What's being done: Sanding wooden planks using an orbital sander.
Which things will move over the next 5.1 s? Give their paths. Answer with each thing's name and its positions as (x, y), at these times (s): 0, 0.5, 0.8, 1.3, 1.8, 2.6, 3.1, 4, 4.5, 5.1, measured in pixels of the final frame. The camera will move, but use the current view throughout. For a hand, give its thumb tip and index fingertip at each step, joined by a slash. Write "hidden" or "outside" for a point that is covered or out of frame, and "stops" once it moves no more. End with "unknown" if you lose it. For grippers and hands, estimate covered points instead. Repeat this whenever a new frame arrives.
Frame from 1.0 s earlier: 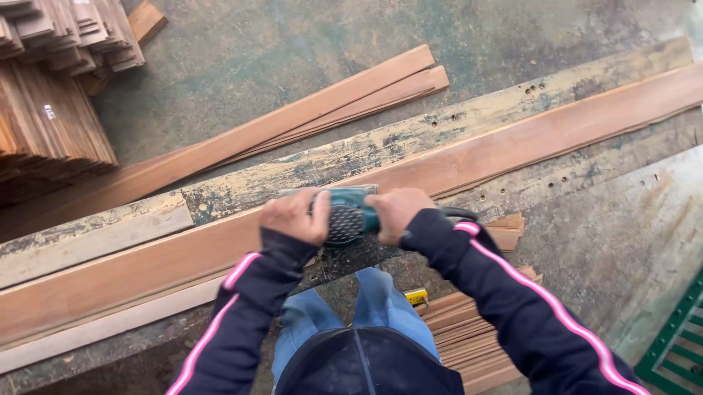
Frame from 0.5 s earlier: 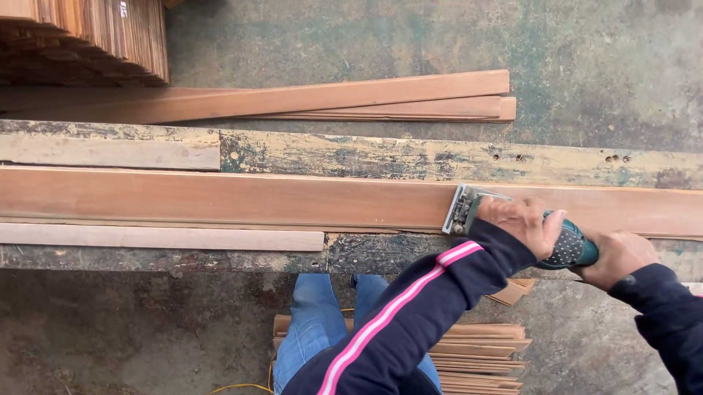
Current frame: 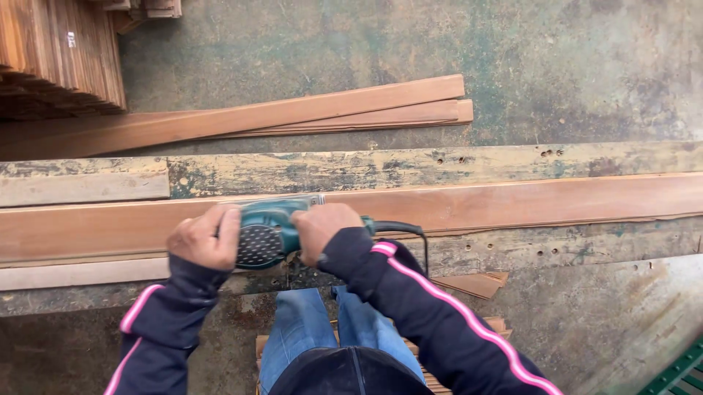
teal corded orbital sander: (267, 233) (476, 223) (543, 247) (325, 217) (189, 237) (585, 204) (454, 218) (639, 203) (563, 195) (326, 195)
left hand: (236, 210)/(241, 210) (469, 194)/(455, 202) (542, 227)/(522, 230) (295, 196)/(292, 198) (141, 225)/(156, 224) (587, 169)/(563, 174) (440, 194)/(435, 194) (644, 173)/(621, 177) (558, 166)/(541, 174) (297, 166)/(301, 165)
right hand: (315, 243)/(312, 232) (496, 248)/(500, 227) (556, 271)/(559, 248) (362, 232)/(359, 215) (227, 235)/(229, 236) (589, 227)/(600, 204) (488, 233)/(479, 218) (636, 225)/(642, 202) (572, 213)/(576, 191) (370, 199)/(370, 192)

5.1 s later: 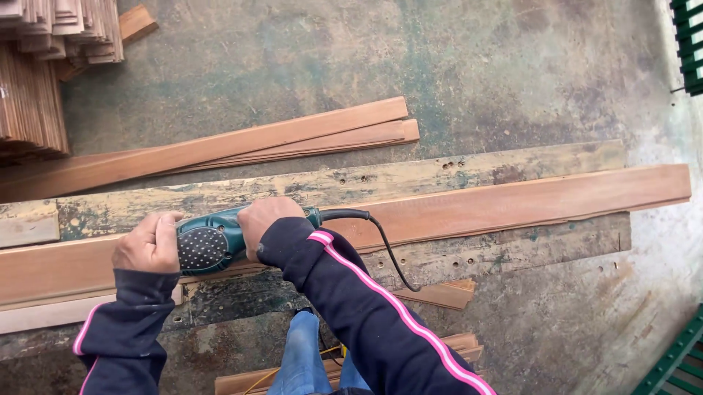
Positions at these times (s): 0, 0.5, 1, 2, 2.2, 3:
teal corded orbital sander: (211, 239) (449, 195) (575, 201) (165, 265) (173, 259) (566, 200)
left hand: (173, 213)/(185, 211) (434, 153)/(425, 165) (575, 167)/(557, 172) (118, 243)/(133, 238) (130, 234)/(144, 234) (556, 166)/(538, 172)
right hand: (262, 239)/(264, 231) (467, 216)/(471, 196) (579, 229)/(587, 209) (217, 267)/(222, 254) (226, 260)/(229, 250) (570, 223)/(572, 199)

